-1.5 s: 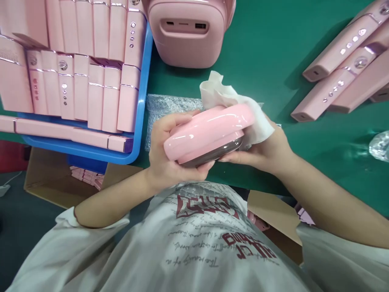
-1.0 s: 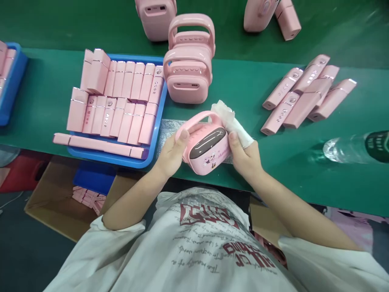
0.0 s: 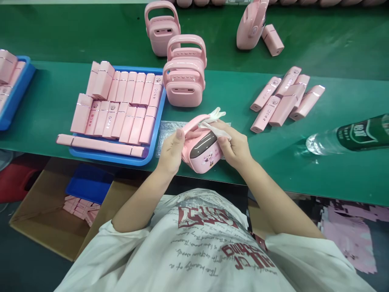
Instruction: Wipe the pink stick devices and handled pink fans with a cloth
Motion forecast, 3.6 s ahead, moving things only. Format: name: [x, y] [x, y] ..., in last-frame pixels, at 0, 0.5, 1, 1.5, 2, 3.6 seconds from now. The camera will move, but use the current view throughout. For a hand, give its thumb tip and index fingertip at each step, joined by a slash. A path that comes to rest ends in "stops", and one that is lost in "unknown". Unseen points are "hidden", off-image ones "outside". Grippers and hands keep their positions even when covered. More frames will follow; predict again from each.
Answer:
white wiping cloth: [214, 123] [202, 130] [209, 143] [261, 148] [250, 124] [202, 129]
pink fan with handle: [202, 147] [202, 162] [196, 138] [224, 137] [212, 144] outside
left hand: [178, 124]/[198, 136] [190, 136]/[200, 153] [192, 122]/[205, 122] [185, 121]/[208, 112] [185, 122]/[211, 118] outside
right hand: [220, 138]/[204, 126] [214, 151]/[198, 144] [206, 178]/[193, 168] [245, 178]/[262, 138] [259, 153]/[243, 126] [204, 116]/[198, 123]

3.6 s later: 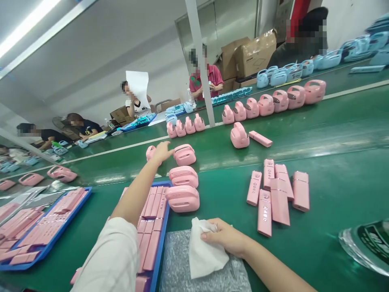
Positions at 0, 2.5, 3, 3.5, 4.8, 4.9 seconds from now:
white wiping cloth: [205, 250] hidden outside [272, 200] [209, 265] [213, 251]
pink fan with handle: [151, 153] [169, 191] stops
pink fan with handle: [182, 199] [201, 262] [207, 251] [203, 245] [198, 243] [199, 243]
clear bottle with green label: [370, 246] hidden [368, 266] stops
left hand: [172, 147]/[169, 143] [189, 290]/outside [196, 257]/[213, 260] [190, 276]/[195, 236] [180, 265]/[200, 235] unknown

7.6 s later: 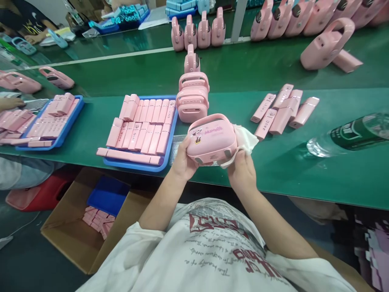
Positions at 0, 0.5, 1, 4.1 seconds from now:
white wiping cloth: [244, 141] [250, 141] [227, 160] [211, 122]
pink fan with handle: [211, 141] [220, 152] [220, 140] [228, 54]
left hand: [192, 134]/[204, 134] [199, 143]/[207, 137] [204, 129]/[213, 123] [275, 78]/[268, 73]
right hand: [240, 149]/[225, 137] [249, 141]/[232, 137] [216, 172]/[232, 151] [209, 119]/[210, 119]

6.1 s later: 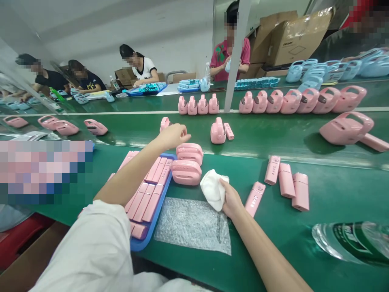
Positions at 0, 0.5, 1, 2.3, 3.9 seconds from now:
white wiping cloth: [213, 189] [233, 187] [203, 267] [234, 254] [196, 240]
pink fan with handle: [186, 172] [188, 195] [196, 234] [197, 229] [211, 217]
left hand: [190, 137]/[185, 138] [185, 189]/[189, 192] [197, 248]/[203, 228] [179, 237]/[196, 217] [177, 214]/[202, 214]
right hand: [216, 178]/[213, 178] [242, 184]/[238, 180] [192, 279]/[204, 244] [254, 263]/[231, 238] [184, 270]/[174, 254]

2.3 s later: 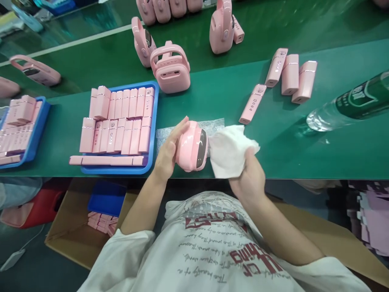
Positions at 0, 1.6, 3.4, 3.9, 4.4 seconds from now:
white wiping cloth: [230, 151] [192, 148] [177, 156] [196, 110] [184, 97]
pink fan with handle: [193, 147] [197, 135] [179, 130] [175, 131] [181, 129]
left hand: [173, 146]/[187, 125] [167, 132]/[195, 128] [181, 141]/[183, 135] [177, 129]/[182, 128] [179, 128]/[185, 122]
right hand: [250, 149]/[227, 142] [186, 172]/[173, 164] [181, 172]/[163, 166] [197, 121]/[187, 103] [192, 110]/[179, 104]

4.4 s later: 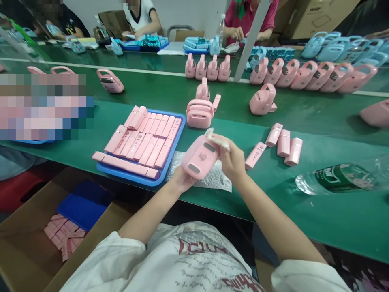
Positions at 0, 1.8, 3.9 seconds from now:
white wiping cloth: [214, 138] [215, 152] [233, 138]
pink fan with handle: [201, 157] [157, 87] [196, 92]
pink stick device: [139, 118] hidden [226, 143]
left hand: [199, 155]/[204, 152] [158, 83]/[153, 81] [216, 139]/[225, 139]
right hand: [219, 149]/[208, 140] [222, 136]/[211, 147] [236, 144]/[229, 134]

